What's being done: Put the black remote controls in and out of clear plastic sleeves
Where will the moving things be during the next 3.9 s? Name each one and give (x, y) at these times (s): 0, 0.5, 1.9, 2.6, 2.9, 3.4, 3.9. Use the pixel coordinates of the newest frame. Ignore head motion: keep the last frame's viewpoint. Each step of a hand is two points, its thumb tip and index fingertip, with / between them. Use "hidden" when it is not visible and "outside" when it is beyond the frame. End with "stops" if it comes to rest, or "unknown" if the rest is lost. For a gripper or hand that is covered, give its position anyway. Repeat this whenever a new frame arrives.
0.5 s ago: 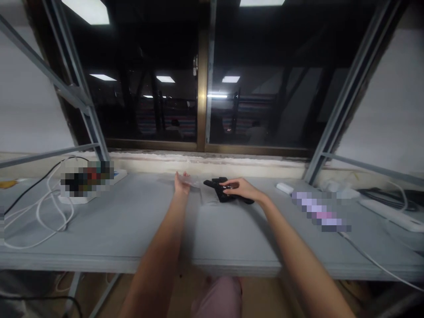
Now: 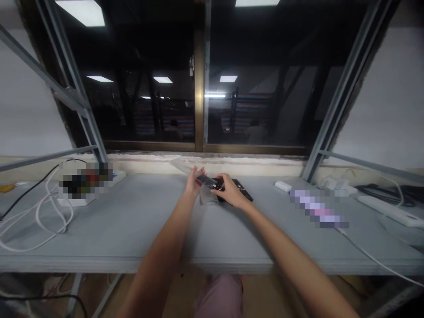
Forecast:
black remote control: (212, 184) (206, 189) (209, 174) (167, 184) stops
clear plastic sleeve: (190, 171) (191, 176) (210, 177) (166, 187) stops
clear plastic sleeve: hidden hidden hidden (209, 196) (208, 188) (218, 164) (212, 173)
left hand: (197, 167)/(198, 168) (188, 170)/(198, 169) (209, 173)/(207, 177) (166, 194)/(164, 190) (177, 180)/(176, 176) (218, 161)/(229, 170) (207, 166)/(215, 169)
right hand: (213, 191)/(214, 179) (213, 205)/(205, 181) (217, 183)/(215, 175) (209, 207)/(201, 201) (213, 193)/(211, 196) (227, 173)/(226, 177) (222, 181)/(220, 175)

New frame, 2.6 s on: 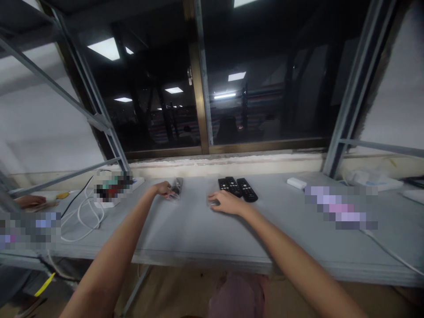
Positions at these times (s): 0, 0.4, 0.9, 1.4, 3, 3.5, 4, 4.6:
black remote control: (246, 190) (246, 190) (246, 190) (246, 190) (220, 182) (219, 183) (210, 188) (220, 176)
clear plastic sleeve: (176, 189) (173, 192) (164, 192) stops
clear plastic sleeve: (213, 196) (212, 189) (219, 165) (215, 174) (189, 179) (194, 175) (194, 174) (219, 175)
left hand: (176, 195)/(174, 192) (184, 182)/(183, 178) (220, 162)/(232, 170) (212, 168)/(219, 169) (191, 175)/(191, 174) (198, 172)/(199, 171) (197, 171)/(203, 171) (223, 173)/(225, 176)
right hand: (213, 206)/(206, 201) (218, 193)/(215, 195) (228, 173)/(228, 177) (225, 181)/(223, 175) (227, 185)/(224, 182) (224, 189)/(220, 183) (215, 205)/(209, 180) (225, 182)/(223, 175)

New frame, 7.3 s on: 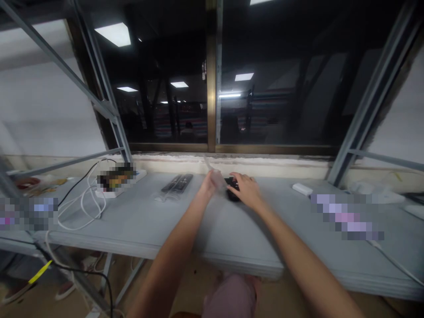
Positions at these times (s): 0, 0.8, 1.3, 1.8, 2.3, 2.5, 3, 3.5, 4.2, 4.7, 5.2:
black remote control: (235, 183) (242, 184) (224, 180) (220, 187) (215, 182) (216, 184) (222, 177) (228, 175) (223, 178) (199, 184) (196, 184)
clear plastic sleeve: (216, 177) (200, 175) (191, 175) (189, 176) (194, 169) (200, 172) (220, 173) (228, 174) (224, 179) (198, 186) (195, 187)
right hand: (230, 186)/(231, 177) (243, 187)/(245, 188) (234, 186)/(230, 175) (233, 193)/(227, 186) (220, 195)/(219, 179) (219, 201)/(217, 176) (224, 188)/(222, 173) (228, 187)/(227, 179) (230, 186)/(228, 185) (222, 201)/(217, 200) (224, 196)/(222, 199)

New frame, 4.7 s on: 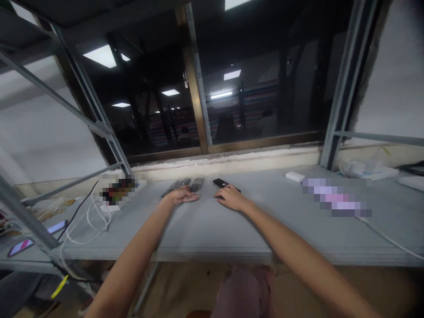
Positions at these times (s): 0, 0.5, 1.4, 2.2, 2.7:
black remote control: (195, 186) (192, 187) (187, 189) stops
clear plastic sleeve: (195, 188) (191, 189) (185, 192) stops
clear plastic sleeve: hidden hidden (228, 176) (214, 175) (217, 171)
left hand: (193, 194)/(189, 185) (191, 192)/(195, 188) (219, 165)/(228, 172) (209, 167)/(212, 163) (211, 170)/(229, 170)
right hand: (219, 200)/(215, 199) (220, 195)/(219, 197) (236, 163)/(240, 165) (225, 181)/(223, 184) unknown

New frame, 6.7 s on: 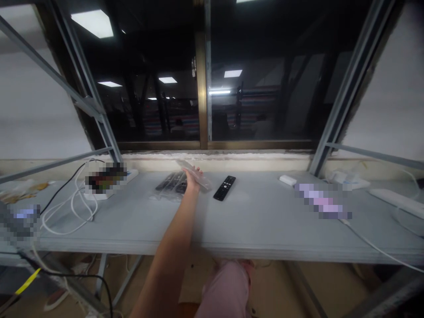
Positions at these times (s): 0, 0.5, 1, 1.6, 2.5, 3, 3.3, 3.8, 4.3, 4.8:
black remote control: (225, 187) (225, 187) (222, 183) (236, 171) (223, 182) (220, 182) (214, 182) (212, 182) (215, 173) (218, 174)
clear plastic sleeve: (194, 175) (190, 176) (188, 177) (188, 176) (186, 178) (191, 174) (193, 171) (194, 168) (211, 168) (218, 175)
left hand: (182, 169)/(194, 167) (179, 169)/(189, 168) (179, 168)/(187, 168) (180, 169)/(188, 169) (175, 171)/(183, 171) (183, 166)/(190, 167) (193, 164)/(196, 167) (194, 164)/(201, 165) (210, 162)/(219, 162) (220, 169)/(227, 171)

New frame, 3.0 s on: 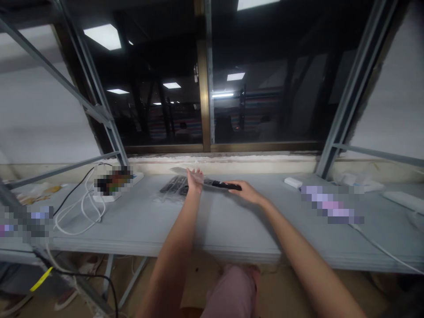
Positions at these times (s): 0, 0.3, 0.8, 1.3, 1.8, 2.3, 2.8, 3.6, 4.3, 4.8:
black remote control: (223, 185) (217, 184) (214, 184) (217, 175) (220, 176) (212, 186) (205, 186) (194, 186) (198, 182) (207, 195)
clear plastic sleeve: (194, 177) (196, 173) (197, 170) (213, 171) (221, 177) (213, 189) (205, 189) (192, 190) (198, 183) (206, 199)
left hand: (186, 169)/(193, 169) (195, 166)/(199, 169) (196, 166)/(203, 168) (212, 165)/(221, 165) (222, 171)/(230, 174) (220, 186)/(217, 191) unknown
right hand: (229, 190)/(223, 183) (225, 192)/(221, 182) (220, 202)/(216, 181) (220, 193)/(220, 174) (226, 186)/(224, 179) (222, 195)/(221, 195) (219, 199)/(216, 196) (229, 194)/(228, 197) stops

